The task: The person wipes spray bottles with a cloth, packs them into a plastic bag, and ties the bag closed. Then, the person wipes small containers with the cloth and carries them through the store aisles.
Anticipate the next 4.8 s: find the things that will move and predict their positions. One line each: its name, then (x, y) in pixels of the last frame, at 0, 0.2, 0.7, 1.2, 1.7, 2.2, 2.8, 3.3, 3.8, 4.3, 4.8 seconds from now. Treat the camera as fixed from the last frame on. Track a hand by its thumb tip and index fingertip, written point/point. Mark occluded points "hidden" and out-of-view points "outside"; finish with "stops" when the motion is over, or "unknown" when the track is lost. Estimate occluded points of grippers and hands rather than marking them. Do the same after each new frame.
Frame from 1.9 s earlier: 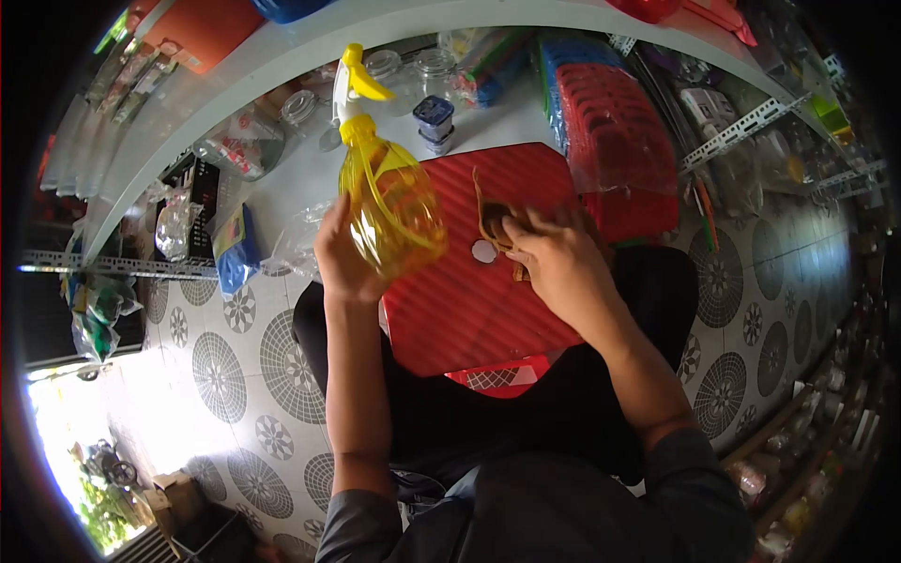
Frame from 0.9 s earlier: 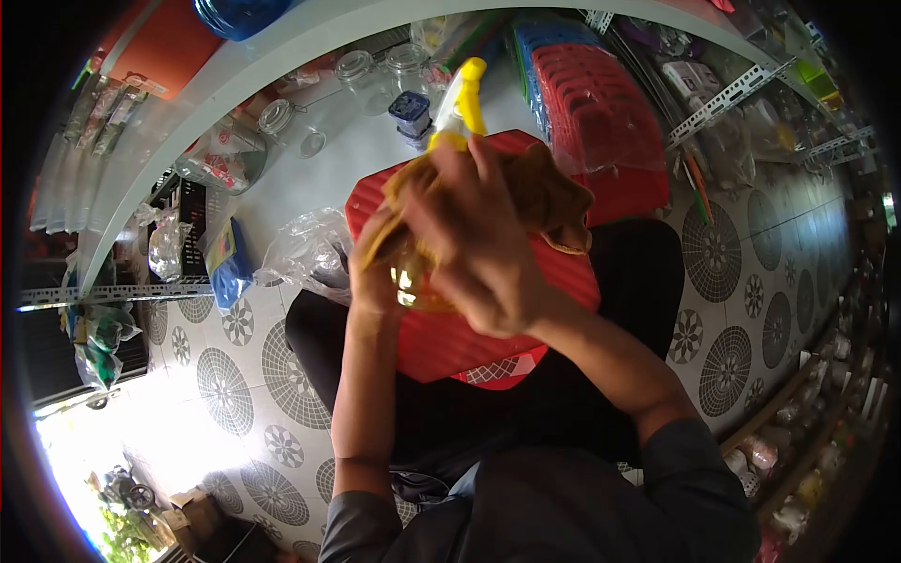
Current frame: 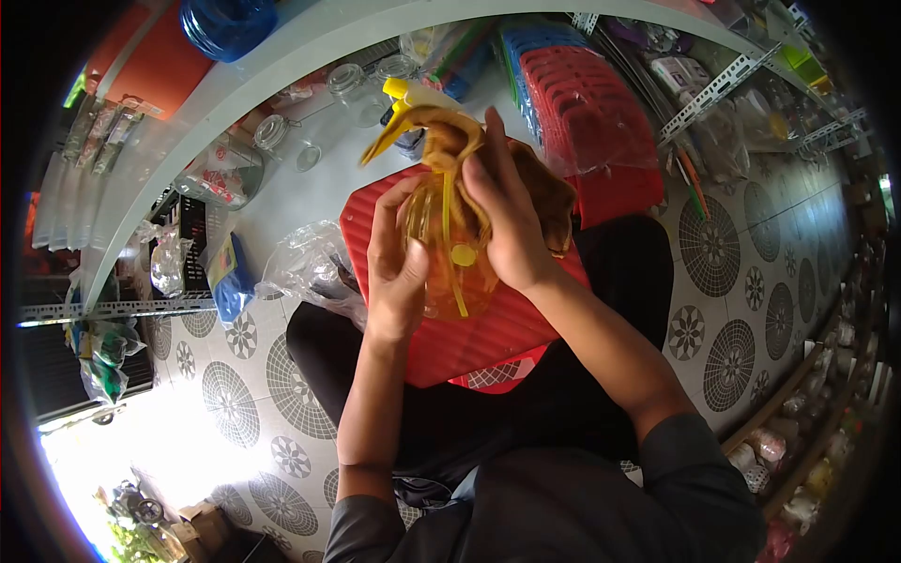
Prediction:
yellow spray bottle: (445, 232) (422, 212) (440, 200) (312, 204) outside outside stops
brown cloth: (514, 176) (515, 215) (431, 249) (411, 270) (403, 307) (405, 319) (521, 234) (468, 245) (445, 353) (379, 306) (395, 373)
left hand: (431, 241)/(418, 176) (410, 238)/(370, 182) (418, 231)/(413, 199) (347, 253)/(268, 219) (351, 2)/outside (320, 3)/outside (390, 308)/(377, 297) (367, 294)/(367, 267) (364, 288)/(377, 263) (366, 289)/(384, 267) (370, 285)/(392, 273)
right hand: (474, 162)/(485, 120) (468, 167)/(420, 183) (423, 257)/(434, 138) (428, 270)/(408, 237) (420, 286)/(391, 247) (427, 290)/(397, 249) (563, 215)/(551, 178) (482, 250)/(519, 199) (473, 362)/(457, 320) (400, 309)/(378, 266) (436, 348)/(402, 325)

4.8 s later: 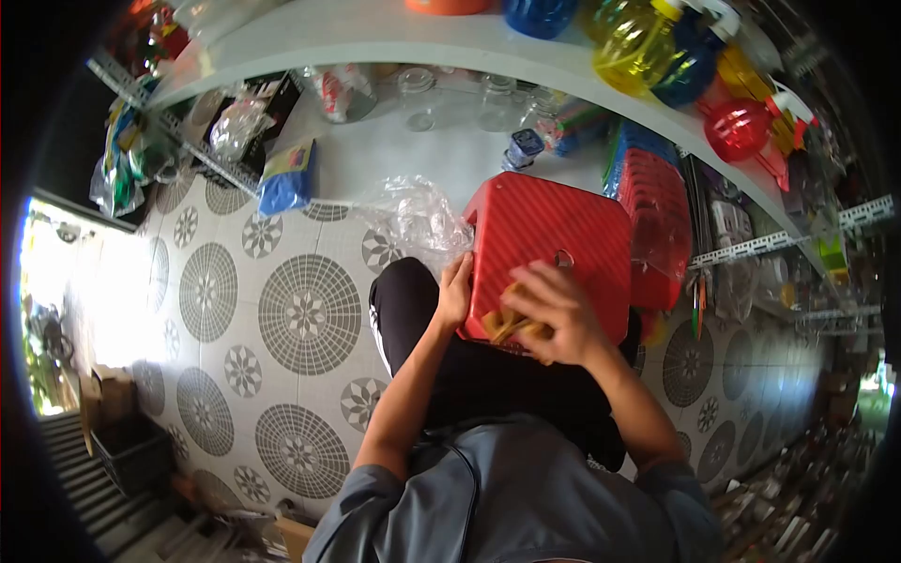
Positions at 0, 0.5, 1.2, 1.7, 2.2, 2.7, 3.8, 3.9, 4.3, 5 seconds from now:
brown cloth: (515, 322) (572, 293) (575, 291) (625, 308) stops
clear plastic bag: (415, 217) (415, 217) (411, 197) (453, 266) (508, 265) (497, 268) (492, 268) (492, 269) (489, 267) (469, 253)
left hand: (468, 254)/(486, 256) (415, 249)/(396, 233) (360, 253)/(316, 260) (454, 360)/(505, 345) (461, 335)/(455, 270) (457, 346)/(466, 281) (437, 343)/(437, 288) (436, 345)/(435, 291) (430, 352)/(420, 299) (447, 336)/(436, 280)
right hand: (525, 323)/(515, 294) (568, 303)/(583, 277) (559, 308)/(585, 274) (523, 290)/(550, 243) (627, 289)/(649, 288) unknown

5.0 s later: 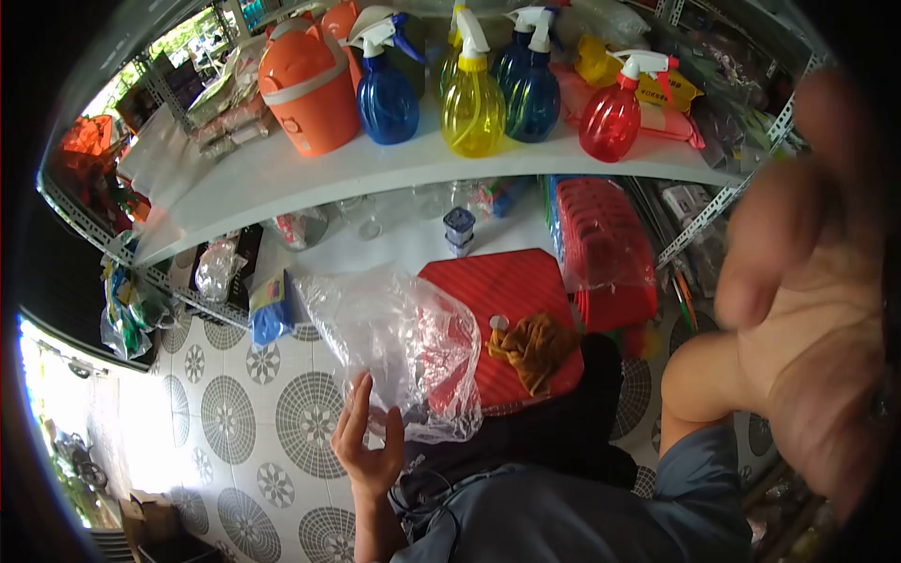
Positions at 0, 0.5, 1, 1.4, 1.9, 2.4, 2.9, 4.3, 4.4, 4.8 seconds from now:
yellow spray bottle: (473, 106) (473, 106) (473, 106) (473, 106) (473, 106) (473, 106) (473, 106) (368, 396) (365, 396) (364, 404)
clear plastic bag: (391, 349) (385, 349) (386, 353) (383, 351) (382, 352) (362, 352) (339, 360) (337, 389) (338, 390) (319, 401)
red spray bottle: (611, 120) (611, 120) (611, 120) (611, 120) (627, 112) (408, 357) (358, 378) hidden hidden hidden
left hand: (390, 417)/(364, 378) (379, 416)/(352, 377) (382, 421)/(354, 385) (382, 417)/(355, 381) (359, 420)/(326, 376) (357, 420)/(302, 377) (309, 429)/(228, 415) (367, 452)/(314, 395) (396, 455)/(358, 393) (299, 425)/(213, 397)

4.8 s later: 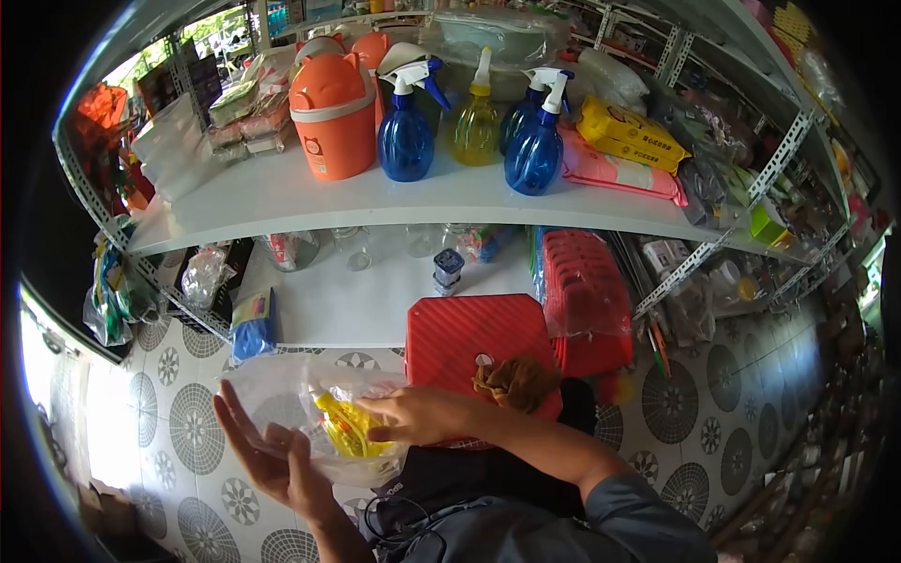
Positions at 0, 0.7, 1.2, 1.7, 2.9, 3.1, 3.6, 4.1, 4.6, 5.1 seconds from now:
yellow spray bottle: (352, 426) (355, 427) (346, 432) (352, 456) hidden hidden hidden hidden (402, 413) hidden
clear plastic bag: (321, 415) (336, 378) (335, 383) (325, 397) (309, 396) (304, 395) (305, 396) (350, 375) (425, 380) (460, 399)
red spray bottle: hidden (384, 401) (370, 400) (363, 407) (361, 396) (356, 398) (369, 399) (382, 400) hidden hidden
blue spray bottle: (534, 155) (534, 155) (500, 165) (348, 430) (321, 412) (316, 410) (326, 396) (337, 380) hidden hidden
blue spray bottle: (405, 141) (405, 141) (405, 141) (405, 141) (401, 139) (398, 143) (345, 414) (337, 437) (380, 409) hidden
left hand: (298, 436)/(212, 398) (304, 454)/(220, 419) (320, 469)/(244, 431) (329, 469)/(249, 434) (321, 472)/(232, 426) (318, 474)/(226, 429) (328, 469)/(237, 426) (302, 449)/(220, 421) (395, 285)/(384, 209) (494, 144)/(454, 114)
right hand: (368, 439)/(362, 397) (510, 191)/(534, 167) (533, 173)/(519, 169) (387, 439)/(362, 388) (377, 166)/(428, 131) (373, 174)/(423, 141) (386, 425)/(348, 384) (493, 310)/(487, 331) (517, 369)/(513, 386) (524, 413)/(517, 423)

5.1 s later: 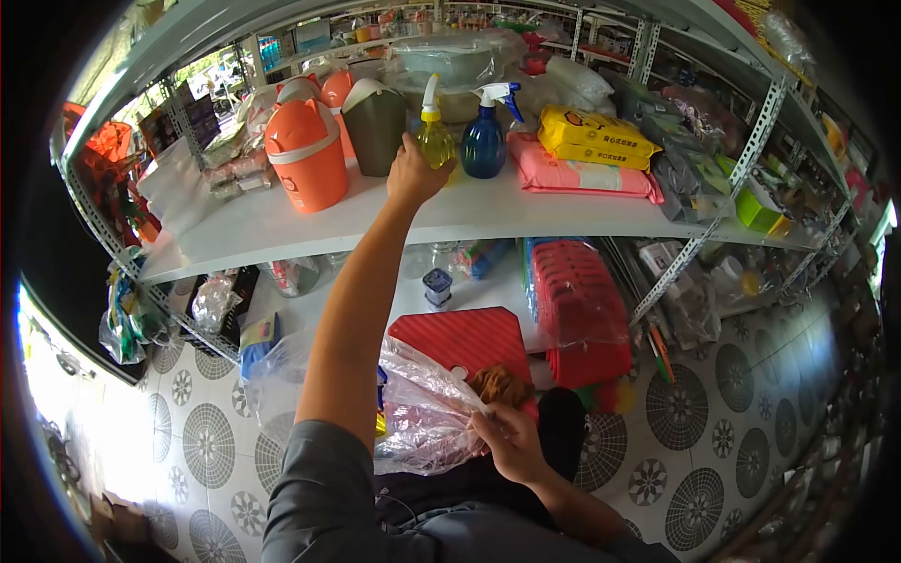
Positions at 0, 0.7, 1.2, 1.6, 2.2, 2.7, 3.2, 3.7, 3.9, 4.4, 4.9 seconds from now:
clear plastic bag: (415, 405) (393, 403) (387, 383) (353, 373) (319, 412) (313, 416) (327, 428) (334, 408) (313, 393) (238, 375) (226, 364)
yellow spray bottle: (434, 144) (357, 327) (348, 409) (349, 406) (323, 430) (312, 428) (321, 430) (335, 427) (327, 430) (245, 430) (260, 440)
blue spray bottle: (483, 144) (483, 144) (483, 144) (483, 144) (479, 147) (363, 396) (330, 387) (341, 389) (330, 378) (244, 386) (266, 396)
left hand: (451, 165)/(413, 141) (348, 376)/(352, 279) (354, 448)/(350, 397) (353, 471)/(363, 459) (356, 508)/(365, 490) (352, 503)/(360, 480) (353, 509)/(352, 489) (260, 417)/(241, 404) (218, 383)/(227, 381) (135, 346)/(145, 342) (90, 317)/(109, 302)
right hand: (477, 420)/(472, 430) (468, 387)/(462, 398) (470, 387)/(466, 400) (474, 324)/(473, 320) (473, 113)/(479, 119) (374, 375)/(349, 375) (387, 391)/(382, 319) (400, 349)/(397, 347) (384, 295)/(383, 294) (306, 264)/(315, 272) (335, 193)/(334, 156)

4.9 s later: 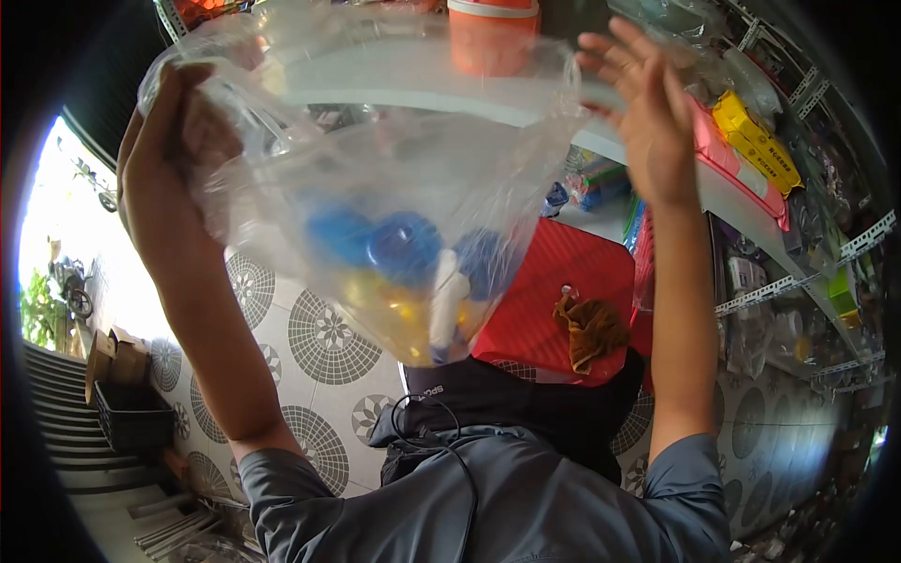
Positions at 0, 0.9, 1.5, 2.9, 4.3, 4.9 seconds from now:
clear plastic bag: (373, 190) (578, 142) (672, 206) (664, 213) (682, 246) (677, 249)
right hand: (643, 64)/(613, 28) (740, 145)/(726, 128) (759, 202)/(751, 189) (705, 302)/(705, 293) (663, 237)/(654, 214) (622, 281)/(623, 272)

